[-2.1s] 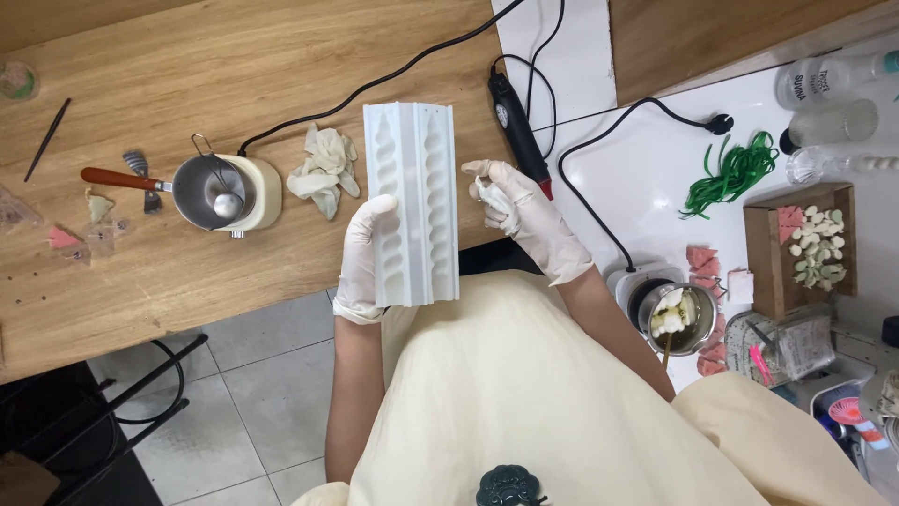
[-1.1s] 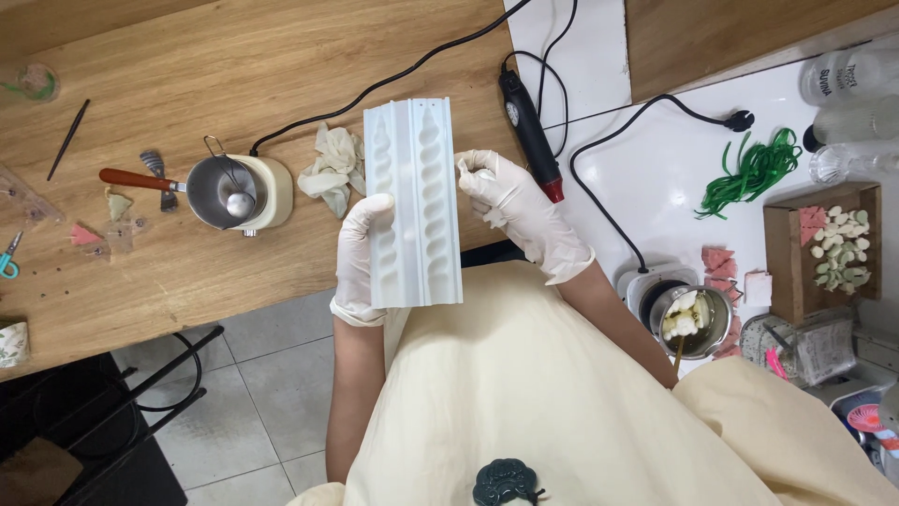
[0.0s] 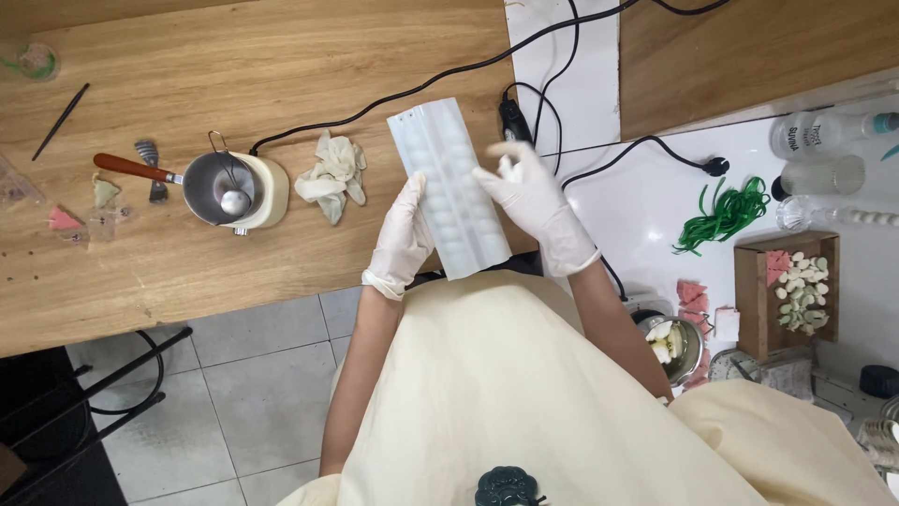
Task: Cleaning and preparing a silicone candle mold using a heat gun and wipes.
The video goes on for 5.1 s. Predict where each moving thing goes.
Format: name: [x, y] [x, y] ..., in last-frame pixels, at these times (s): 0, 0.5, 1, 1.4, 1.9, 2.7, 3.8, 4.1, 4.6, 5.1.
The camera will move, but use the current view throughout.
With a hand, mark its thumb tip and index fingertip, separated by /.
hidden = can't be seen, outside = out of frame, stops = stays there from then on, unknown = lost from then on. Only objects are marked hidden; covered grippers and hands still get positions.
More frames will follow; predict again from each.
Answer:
translucent silicone candle mold: [449, 188] [495, 177] [448, 200] [454, 216] [427, 174] stops
black heat gun with red nozzle: [514, 122] [514, 122] [514, 122] [514, 122] [514, 122] [518, 149] [472, 137] [460, 148] [459, 143] [474, 116]
left hand: [414, 178]/[435, 166] [368, 177]/[420, 158] [392, 177]/[446, 167] [450, 229]/[441, 206] [404, 198]/[371, 168] [430, 268]/[405, 220] [436, 271]/[390, 219] stops
right hand: [486, 168]/[506, 143] [493, 184]/[468, 170] [473, 196]/[466, 186] [462, 223]/[462, 221] [532, 100]/[545, 97] [566, 72]/[547, 101] [497, 115]/[510, 109] [493, 123]/[505, 115] [499, 116]/[514, 110] [522, 81]/[535, 78]

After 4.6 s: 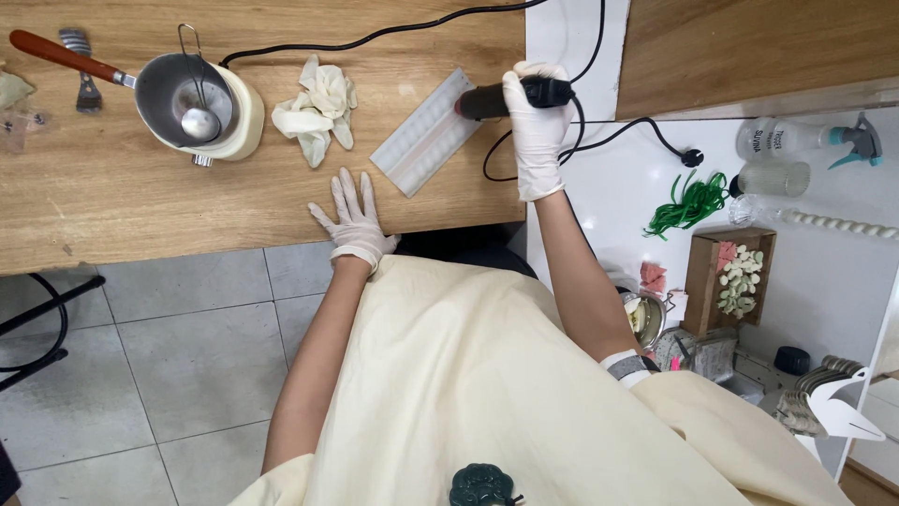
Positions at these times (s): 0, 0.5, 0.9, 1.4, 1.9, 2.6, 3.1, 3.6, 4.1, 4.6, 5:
black heat gun with red nozzle: [501, 98] [522, 70] [503, 69] [469, 85] [452, 95] [443, 96] [439, 107] [442, 132] [432, 151] [425, 154] [413, 158]
right hand: [504, 80]/[521, 77] [533, 46]/[547, 46] [513, 41]/[528, 42] [478, 57]/[493, 56] [463, 63]/[479, 60] [456, 60]/[472, 57] [444, 78]/[461, 75] [453, 105]/[467, 99] [450, 128]/[463, 119] [449, 132]/[463, 121] [431, 137]/[448, 125]

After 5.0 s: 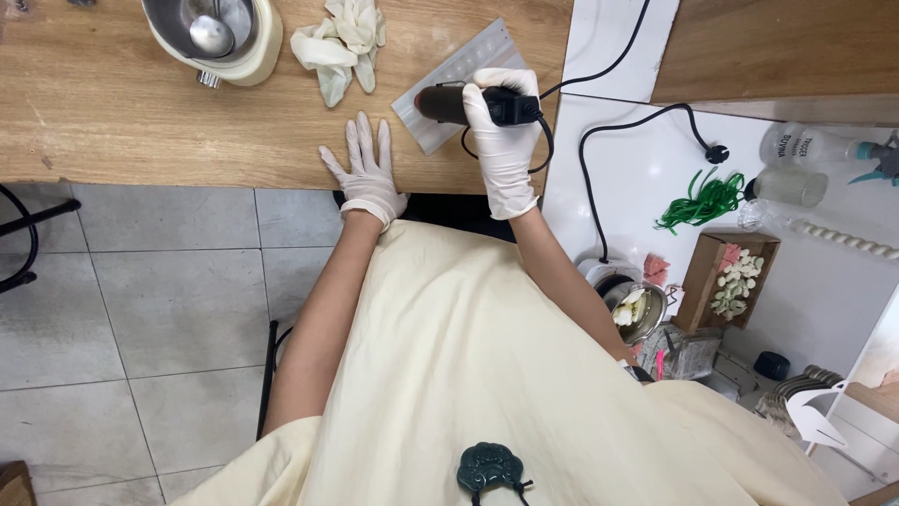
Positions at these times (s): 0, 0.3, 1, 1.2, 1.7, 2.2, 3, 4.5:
black heat gun with red nozzle: [464, 104] [445, 105] [497, 79] [537, 67] [511, 100] [533, 81] [514, 73] [581, 69]
right hand: [462, 92]/[483, 82] [438, 92]/[456, 83] [499, 64]/[517, 58] [547, 49]/[562, 49] [512, 92]/[531, 86] [549, 69]/[566, 65] [520, 61]/[539, 55] outside/[621, 38]

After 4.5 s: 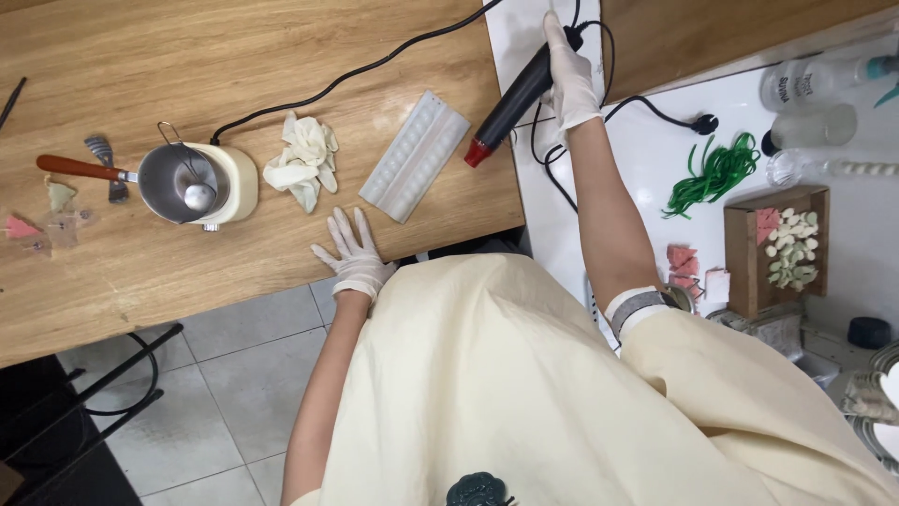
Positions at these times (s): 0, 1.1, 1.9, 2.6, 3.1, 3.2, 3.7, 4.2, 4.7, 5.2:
translucent silicone candle mold: [414, 156] [425, 149] [414, 149] [420, 125] [418, 122] [407, 151] [408, 153] [404, 158] [419, 126] [412, 118]
black heat gun with red nozzle: [520, 96] [543, 77] stops
crumpled white wipe: hidden [453, 91] [418, 113] [379, 177] [378, 166] [404, 102] [410, 97] [396, 139] [372, 199] [372, 174]
left hand: [402, 261]/[354, 208] [418, 223]/[413, 193] [411, 221]/[410, 188] [414, 221]/[410, 198] [416, 218]/[415, 193] [413, 217]/[408, 184] [412, 217]/[407, 185] [412, 218]/[407, 186] [417, 217]/[410, 204] [414, 213]/[406, 186]
right hand: [553, 12]/[552, 51] [457, 99]/[449, 64] [422, 120]/[405, 108] [384, 181]/[373, 182] [380, 180]/[368, 169] [404, 116]/[400, 113] [422, 97]/[411, 97] [404, 139]/[396, 144] [381, 199]/[375, 203] [381, 178]/[374, 174]

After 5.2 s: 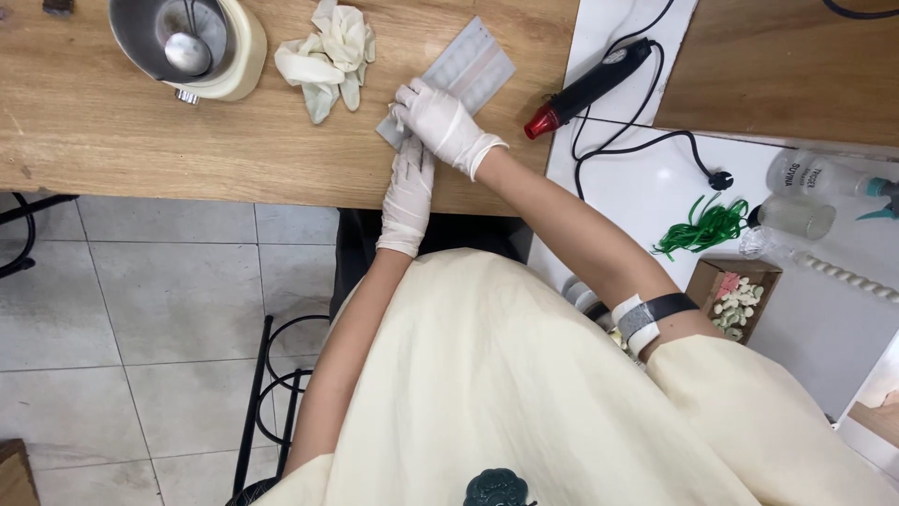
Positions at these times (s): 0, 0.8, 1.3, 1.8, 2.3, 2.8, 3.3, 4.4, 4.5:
translucent silicone candle mold: [461, 72] [449, 98] [466, 84] [474, 83] [446, 111] [461, 102] [477, 110] [456, 124] [467, 131]
crumpled white wipe: [399, 115] [487, 31] [394, 121] [414, 96] [478, 64] [558, 36] [524, 62] [541, 60] [552, 64]
left hand: [422, 174]/[425, 142] [419, 173]/[426, 136] [421, 173]/[424, 147] [423, 171]/[427, 140] [421, 168]/[427, 133] [421, 145]/[373, 126] [450, 130]/[437, 123] [435, 149]/[437, 131] [440, 153]/[446, 131]
right hand: [408, 123]/[401, 116] [497, 24]/[486, 29] [394, 127]/[386, 120] [420, 95]/[416, 89] [481, 57]/[482, 59] [551, 35]/[558, 32] [521, 57]/[523, 54] [547, 39]/[548, 37] [549, 49]/[554, 36]

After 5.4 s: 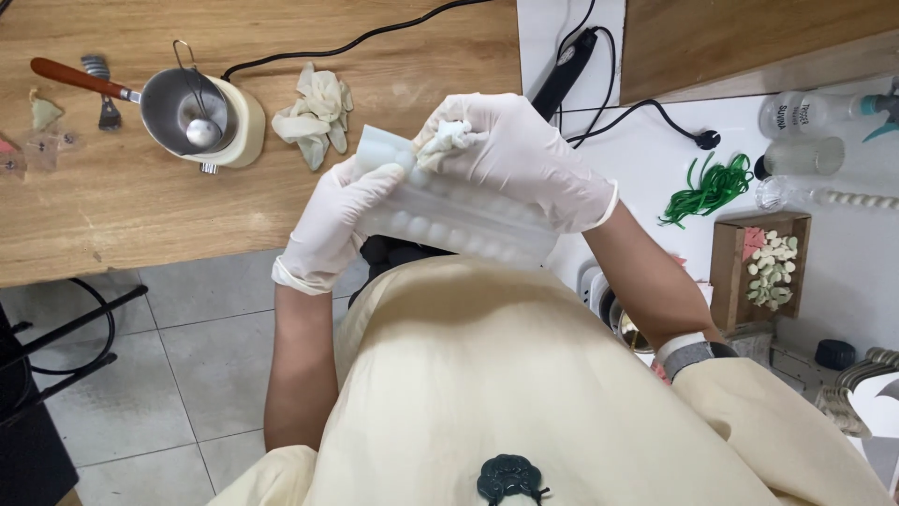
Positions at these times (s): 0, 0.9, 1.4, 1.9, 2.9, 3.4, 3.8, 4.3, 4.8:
translucent silicone candle mold: [457, 211] [462, 184] [415, 165] [427, 185] [430, 198] [435, 201] [427, 184] [417, 122] [412, 122]
crumpled white wipe: [448, 141] [450, 56] [458, 90] [464, 127] [469, 172] [481, 189] [488, 184] [478, 151] [473, 150]
left hand: [390, 172]/[404, 161] [260, 160]/[384, 106] [395, 133]/[408, 108] [414, 134]/[415, 110] [412, 138]/[427, 134] [416, 136]/[449, 125] [401, 128]/[426, 104] [440, 165]/[444, 129] [414, 143]/[433, 116]
right hand: [432, 165]/[423, 148] [428, 85]/[425, 77] [444, 75]/[446, 42] [453, 118]/[448, 90] [458, 167]/[465, 147] [466, 186]/[475, 168] [475, 180]/[472, 166] [461, 141]/[473, 127] [459, 143]/[468, 117]

